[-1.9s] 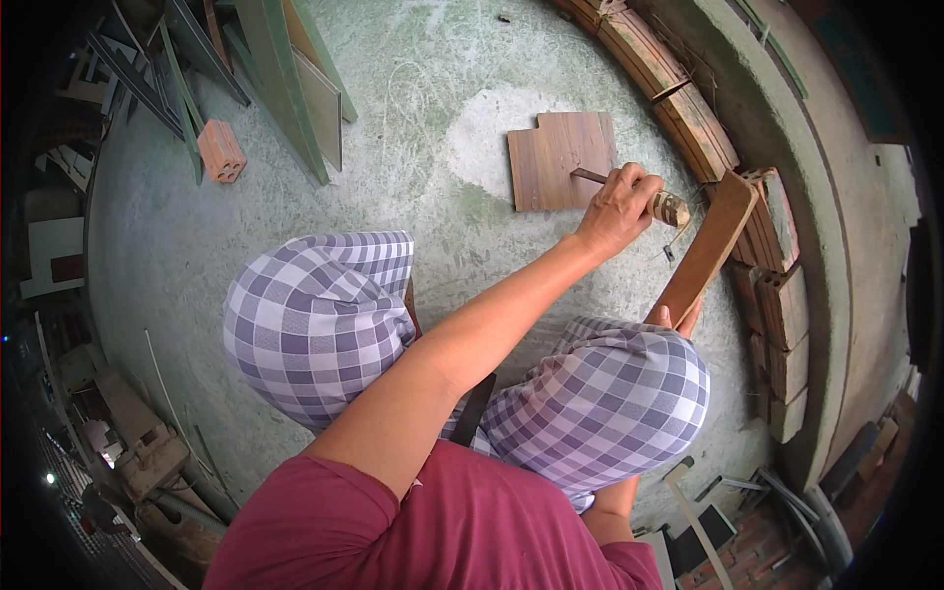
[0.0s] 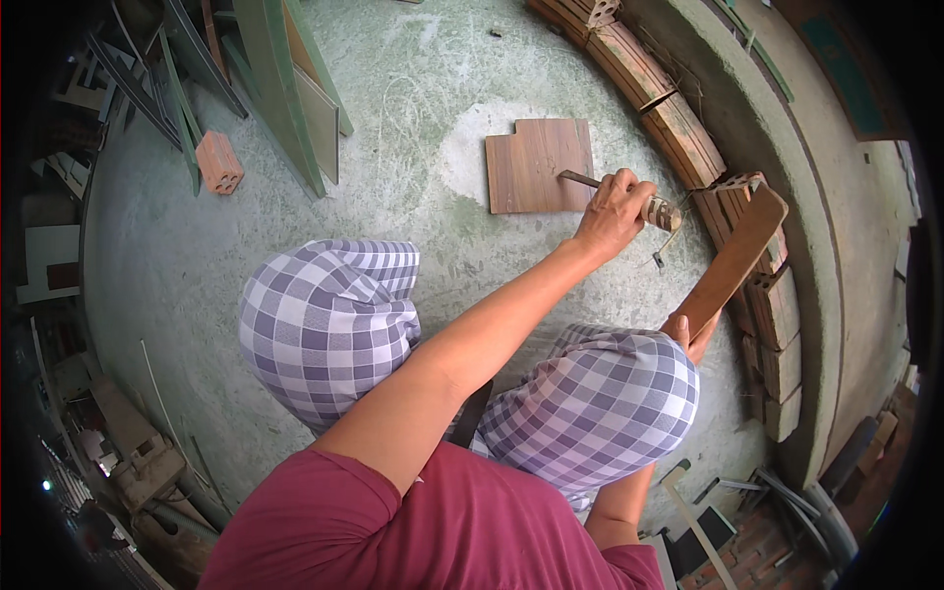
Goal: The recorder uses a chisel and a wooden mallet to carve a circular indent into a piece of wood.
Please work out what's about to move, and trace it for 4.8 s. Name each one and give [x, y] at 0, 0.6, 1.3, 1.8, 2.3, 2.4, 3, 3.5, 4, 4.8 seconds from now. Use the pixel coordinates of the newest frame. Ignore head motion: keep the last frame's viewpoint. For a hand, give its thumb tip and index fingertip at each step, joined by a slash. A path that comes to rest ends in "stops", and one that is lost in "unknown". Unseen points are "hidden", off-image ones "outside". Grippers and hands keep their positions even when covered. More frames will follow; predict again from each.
chisel with taped wooden handle: [622, 198] [609, 199] [611, 195] [601, 187] [488, 95] [472, 103] [555, 162] [632, 151] [636, 164] [654, 192]
long wooden mallet block: [729, 265] [709, 256] [728, 261] [683, 235] [709, 267] [707, 268] [711, 269] [718, 281] [719, 281] [770, 322]
notched wood-grain board: [541, 167] [541, 167] [541, 167] [541, 167] [541, 167] [541, 167] [587, 181] [571, 174] stops
left hand: [635, 214]/[649, 191] [627, 217]/[635, 192] [623, 218]/[634, 191] [612, 212]/[625, 188] [519, 96]/[506, 78] [492, 95]/[480, 82] [572, 149]/[562, 138] [657, 161]/[647, 133] [655, 172]/[648, 144] [675, 210]/[673, 183]
right hand: [682, 314]/[718, 299] [665, 308]/[700, 293] [675, 310]/[711, 297] [639, 304]/[682, 273] [658, 311]/[700, 290] [658, 312]/[698, 293] [663, 318]/[699, 306] [669, 326]/[705, 319] [670, 327]/[704, 316] [708, 319]/[748, 311]

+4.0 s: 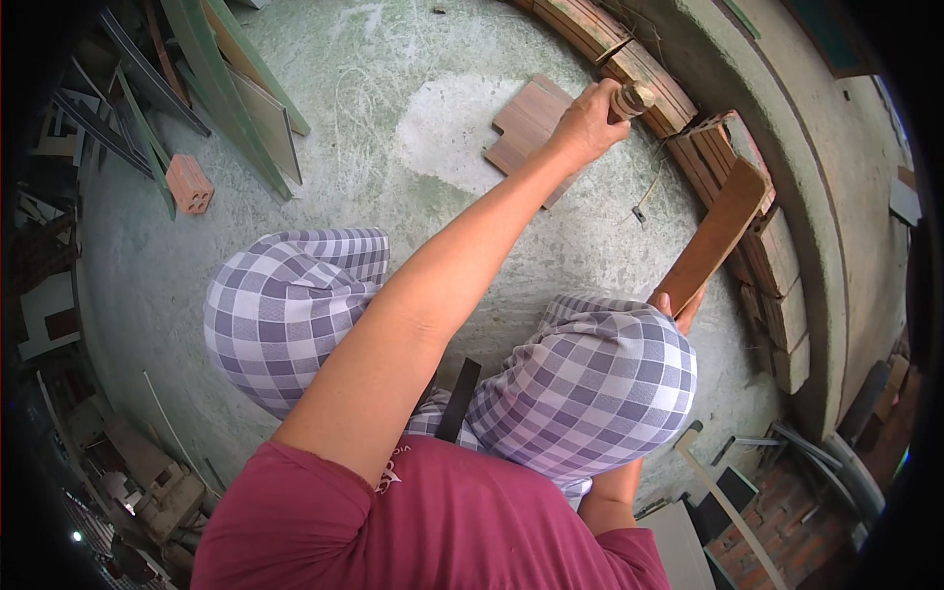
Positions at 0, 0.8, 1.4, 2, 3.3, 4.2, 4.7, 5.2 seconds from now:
chisel with taped wooden handle: [605, 118] [630, 146] [610, 143] [603, 134] [554, 98] [568, 101] [557, 94] [517, 74]
long wooden mallet block: [712, 236] [772, 278] [684, 199] [718, 233] [694, 221] [644, 121] [641, 117] [708, 196]
left hand: [628, 124]/[616, 95] [655, 163]/[649, 134] [637, 162]/[636, 136] [626, 141]/[616, 115] [578, 105]/[557, 83] [587, 116]/[575, 94] [577, 113]/[564, 88] [542, 83]/[523, 59]
right hand: [663, 290]/[700, 275] [704, 280]/[747, 267] [663, 254]/[701, 232] [682, 292]/[694, 261] [654, 276]/[686, 260] [640, 226]/[691, 171] [633, 219]/[676, 165] [664, 255]/[705, 235]

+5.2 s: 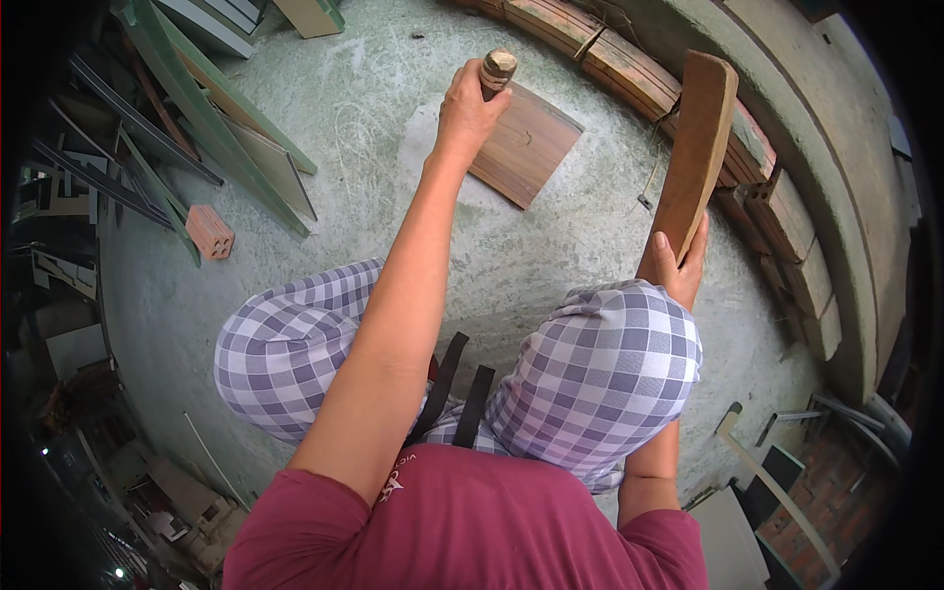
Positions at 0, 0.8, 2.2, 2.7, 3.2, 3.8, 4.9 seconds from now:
chisel with taped wooden handle: [488, 87] [475, 98] [571, 93] [568, 94] [606, 116] [620, 131] [630, 164]
long wooden mallet block: [692, 165] [692, 169] [715, 200] [761, 199] [822, 202] [779, 154] [823, 276]
left hand: [512, 91]/[491, 72] [493, 109]/[473, 92] [594, 100]/[570, 85] [593, 100]/[568, 84] [631, 118]/[608, 99] [643, 129]/[626, 111] [649, 184]/[650, 157]
right hand: [657, 232]/[699, 205] [657, 236]/[699, 210] [678, 250]/[717, 237] unknown

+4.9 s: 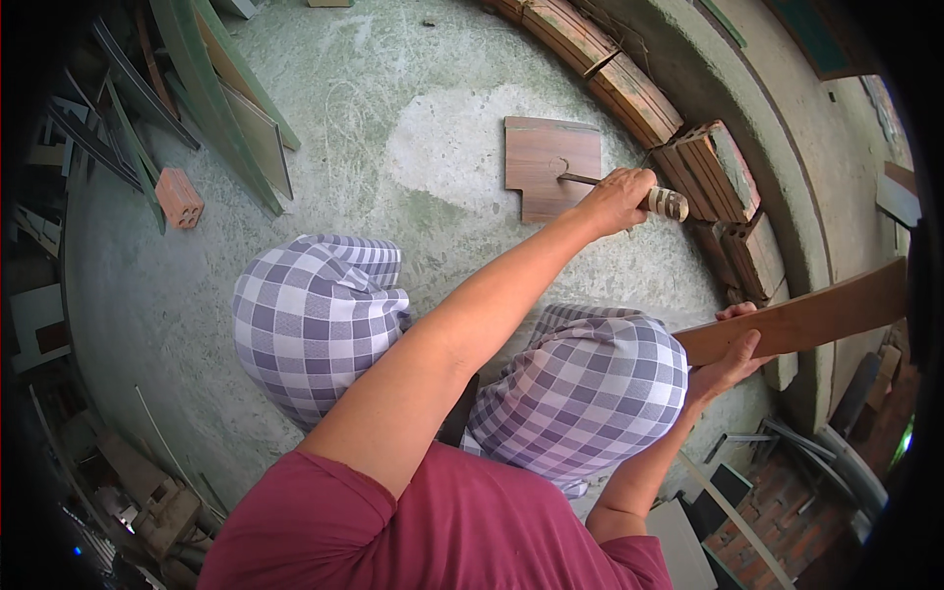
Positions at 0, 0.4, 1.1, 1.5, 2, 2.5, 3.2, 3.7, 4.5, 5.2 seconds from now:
chisel with taped wooden handle: [625, 192] [607, 190] [493, 84] [517, 130] [621, 132] [611, 132] [639, 184] [644, 192] [629, 201] [627, 204]
long wooden mallet block: [794, 322] [722, 240] [722, 241] [720, 244] [728, 255] [752, 279] [789, 322] [780, 290] [714, 251] [729, 266]
left hand: [640, 213]/[647, 189] [625, 212]/[634, 189] [514, 93]/[491, 73] [536, 126]/[516, 109] [646, 145]/[625, 116] [635, 142]/[615, 115] [664, 192]/[663, 170] [665, 204]/[669, 182] [647, 219]/[656, 196] [648, 220]/[647, 193]
right hand: [745, 321]/[766, 306] [674, 296]/[718, 276] [676, 298]/[715, 280] [674, 299]/[713, 282] [682, 301]/[721, 289] unknown

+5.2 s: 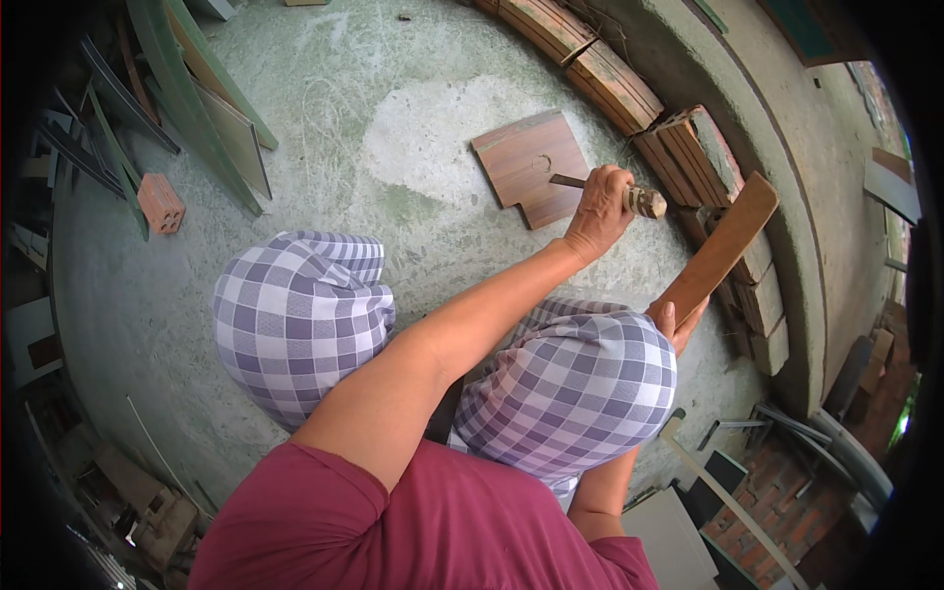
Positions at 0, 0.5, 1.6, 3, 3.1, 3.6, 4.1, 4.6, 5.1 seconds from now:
chisel with taped wooden handle: [609, 192] [608, 176] [608, 175] [460, 91] [462, 93] [549, 123] [616, 207] [622, 208] [625, 203]
long wooden mallet block: [717, 252] [716, 248] [689, 207] [696, 248] [695, 248] [702, 260] [703, 268] stops
notched wood-grain board: [533, 167] [533, 167] [533, 167] [533, 167] [533, 167] [596, 180] [572, 165] stops
left hand: [632, 207]/[630, 179] [630, 187]/[628, 156] [633, 188]/[636, 160] [486, 87]/[463, 78] [484, 91]/[462, 82] [575, 121]/[558, 110] [632, 226]/[647, 207] [635, 230]/[651, 210] [641, 225]/[654, 204]
right hand: [668, 302]/[702, 290] [666, 302]/[701, 291] [667, 276]/[718, 261] [656, 302]/[685, 288] [655, 302]/[683, 288] [660, 305]/[693, 296] [662, 313]/[690, 304] stops

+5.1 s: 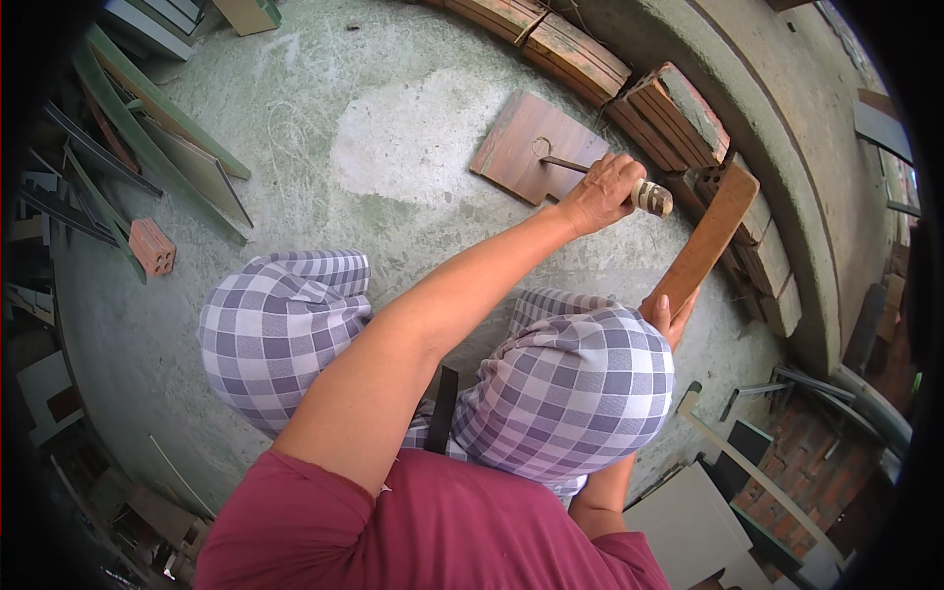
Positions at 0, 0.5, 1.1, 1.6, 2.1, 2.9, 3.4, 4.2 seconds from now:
chisel with taped wooden handle: [608, 180] [614, 165] [599, 164] [600, 162] [585, 160] [526, 132] [605, 131] [623, 165]
long wooden mallet block: [704, 243] [767, 301] [669, 202] [689, 208] [688, 225] [689, 232] [701, 242] [708, 243]
notched wood-grain board: [537, 150] [537, 150] [537, 150] [537, 150] [537, 150] [560, 166] [560, 178] [552, 163]
left hand: [629, 200]/[639, 176] [638, 182]/[641, 153] [629, 179]/[630, 152] [624, 179]/[628, 152] [601, 181]/[596, 149] [544, 146]/[528, 119] [626, 149]/[607, 116] [647, 179]/[635, 147]
right hand: [663, 294]/[692, 281] [700, 324]/[727, 294] [638, 275]/[688, 238] [650, 275]/[692, 248] [645, 289]/[679, 271] [649, 288]/[677, 269] [659, 295]/[689, 279] [663, 294]/[694, 281]

